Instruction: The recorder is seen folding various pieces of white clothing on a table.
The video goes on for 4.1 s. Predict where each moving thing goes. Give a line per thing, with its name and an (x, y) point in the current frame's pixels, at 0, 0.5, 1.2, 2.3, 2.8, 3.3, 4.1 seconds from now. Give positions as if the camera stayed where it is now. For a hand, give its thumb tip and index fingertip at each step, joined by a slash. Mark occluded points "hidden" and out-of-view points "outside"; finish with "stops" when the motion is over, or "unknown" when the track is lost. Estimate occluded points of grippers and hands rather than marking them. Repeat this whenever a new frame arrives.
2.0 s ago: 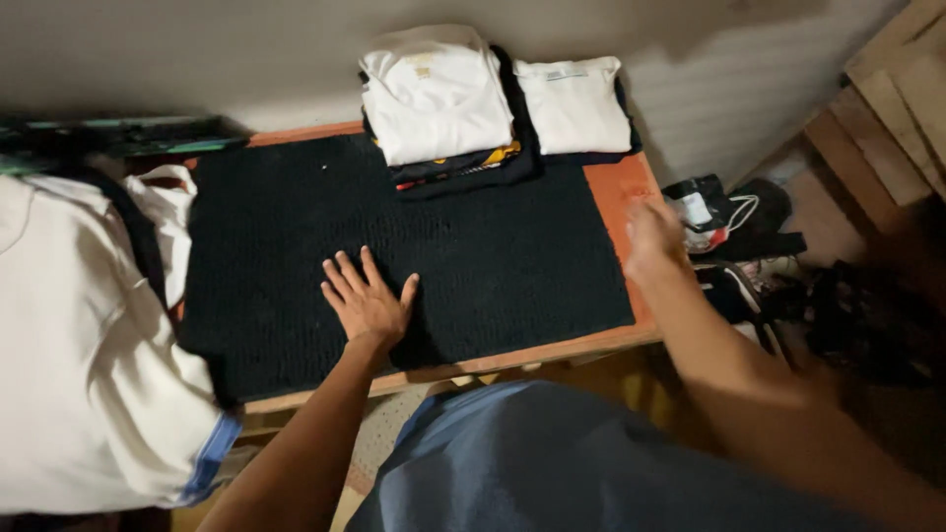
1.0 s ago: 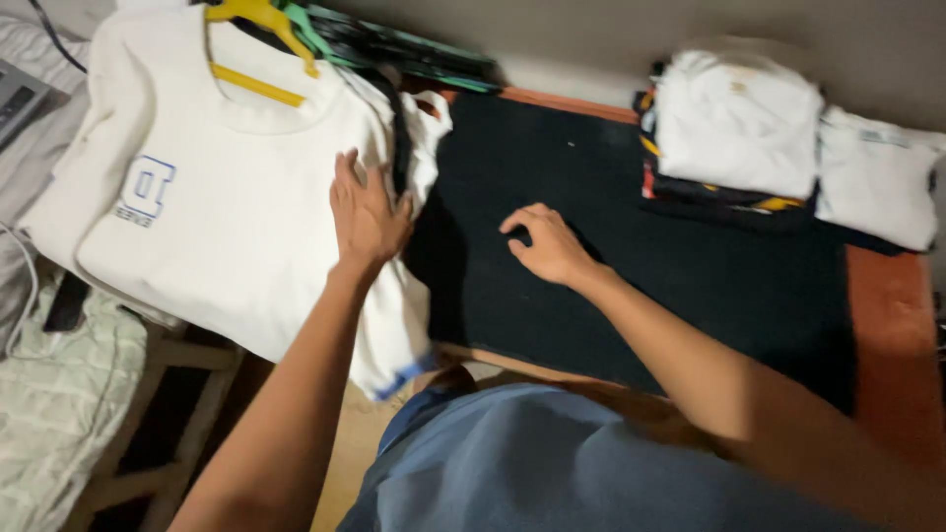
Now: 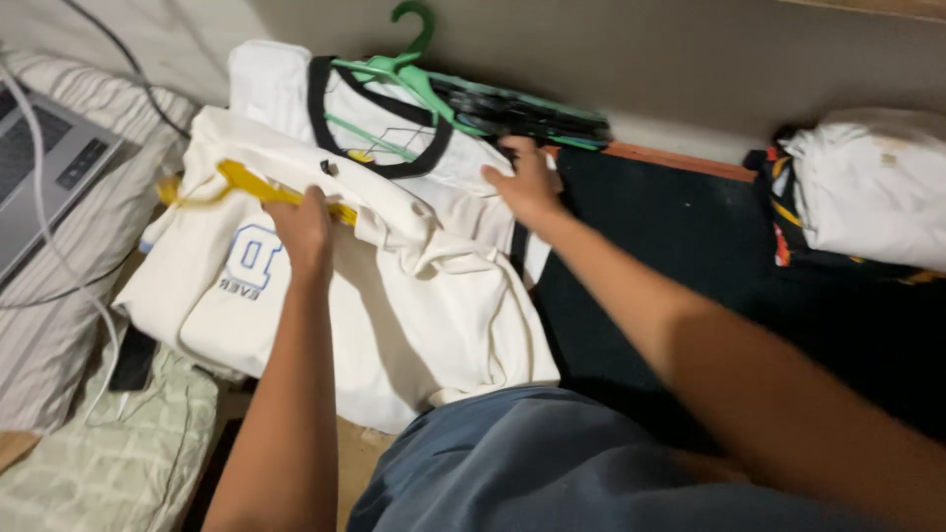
white strappy top: (538, 222) (538, 222) (549, 163) (778, 268) (800, 269) (800, 236) (686, 287)
cream letter-D shirt on yellow hanger: (333, 288) (309, 270) (323, 252) stops
black-collared white T-shirt on green hanger: (377, 130) (363, 140) (380, 85) stops
left hand: (318, 188)/(295, 186) (385, 130)/(272, 98) (507, 210)/(488, 156) (659, 275)/(648, 259) (659, 253)/(652, 210) (504, 183)/(496, 169) (670, 219)/(674, 195)
right hand: (476, 176)/(492, 148) (435, 214)/(429, 172) (594, 138)/(566, 136) (866, 233)/(942, 195) (884, 228)/(856, 204) outside (808, 336)/(791, 298)

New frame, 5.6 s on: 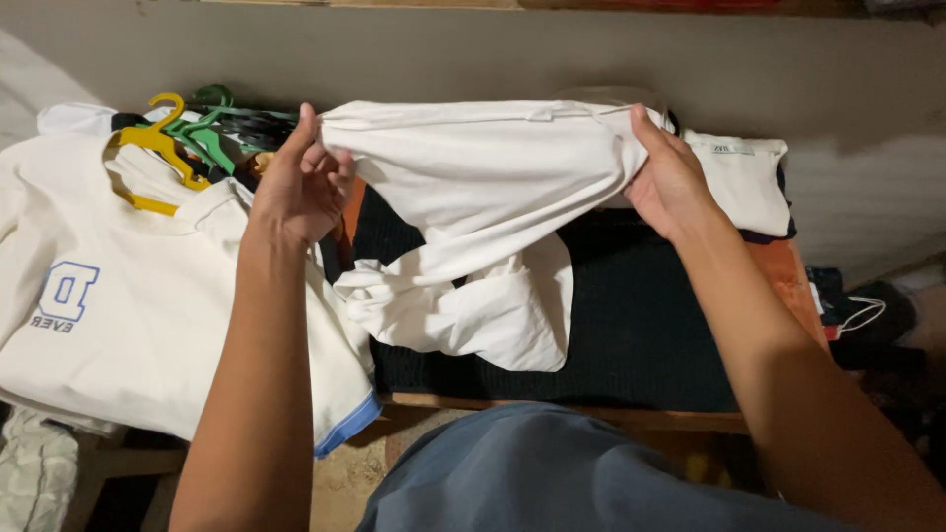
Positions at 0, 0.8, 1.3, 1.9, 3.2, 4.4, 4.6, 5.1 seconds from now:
white strappy top: (473, 214) (484, 221) (488, 263) (482, 256) (481, 273) (483, 257) (476, 262) (469, 287)
left hand: (305, 101)/(309, 154) (379, 151)/(377, 131) (489, 174)/(493, 138) (494, 162)/(468, 135) (503, 176)/(503, 147) (455, 223)/(442, 221) (392, 151)/(399, 168) (481, 130)/(484, 138)
right hand: (640, 108)/(608, 115) (650, 130)/(653, 143) (479, 182)/(473, 157) (496, 161)/(498, 142) (515, 173)/(517, 163) (589, 129)/(593, 116) (536, 162)/(534, 148) (463, 223)/(469, 213)

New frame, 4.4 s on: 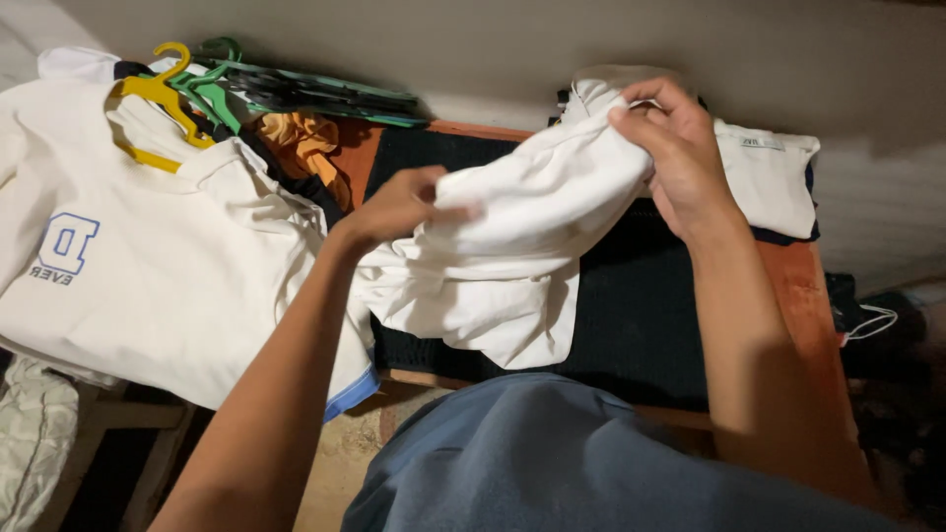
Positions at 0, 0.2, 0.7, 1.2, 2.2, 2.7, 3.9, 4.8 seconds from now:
white strappy top: (495, 244) (488, 248) (480, 275) (486, 261) (504, 253) (505, 255) (503, 272) (498, 262)
left hand: (468, 207)/(455, 204) (407, 127)/(413, 146) (504, 111)/(505, 119) (520, 162)/(530, 182) (507, 175)/(505, 186) (422, 220)/(401, 210) (400, 208)/(397, 230) (419, 237)/(414, 218)
right hand: (617, 115)/(622, 101) (558, 147)/(557, 132) (477, 208)/(484, 197) (526, 182)/(530, 176) (626, 116)/(632, 147) (694, 131)/(745, 159) (660, 176)/(659, 174) (660, 206)/(640, 192)

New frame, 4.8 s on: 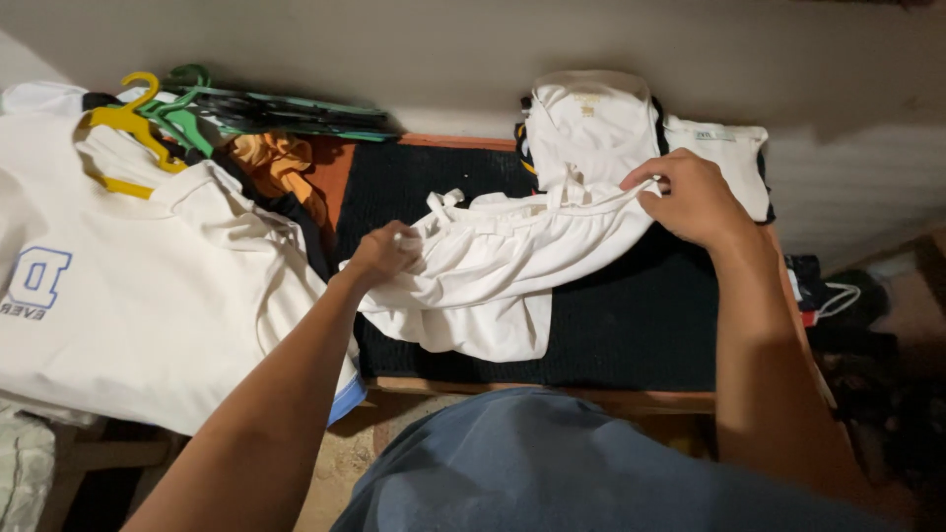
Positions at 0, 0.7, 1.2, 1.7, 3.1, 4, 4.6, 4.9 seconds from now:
white strappy top: (495, 266) (479, 233) (495, 205) (524, 232) (518, 189) (522, 187) (490, 232) (476, 218)
left hand: (416, 248)/(409, 229) (362, 178)/(345, 165) (348, 127)/(334, 84) (389, 165)/(383, 146) (440, 178)/(463, 186) (459, 97)/(513, 91) (461, 170)/(491, 176) (417, 145)/(477, 140)
right hand: (647, 199)/(627, 188) (663, 183)/(686, 162) (686, 144)/(674, 135) (694, 148)/(695, 130) (601, 55)/(573, 55) (513, 192)/(510, 181) (535, 177)/(518, 124) (512, 196)/(497, 172)

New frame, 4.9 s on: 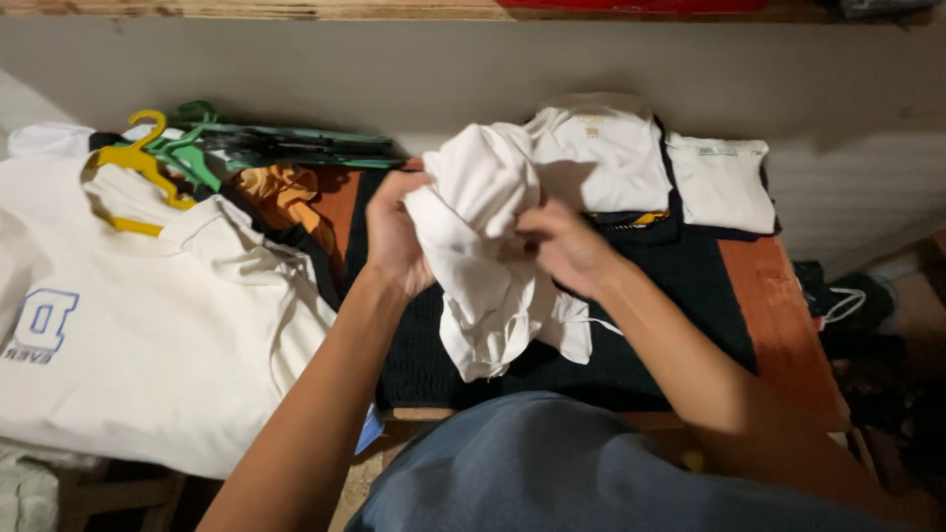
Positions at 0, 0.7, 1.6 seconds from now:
white strappy top: (485, 244) (476, 180) (475, 209)
left hand: (429, 176)/(485, 169) (317, 137)/(362, 150) (444, 220)/(440, 197)
right hand: (519, 221)/(502, 198) (615, 91)/(604, 74) (531, 147)/(506, 133)

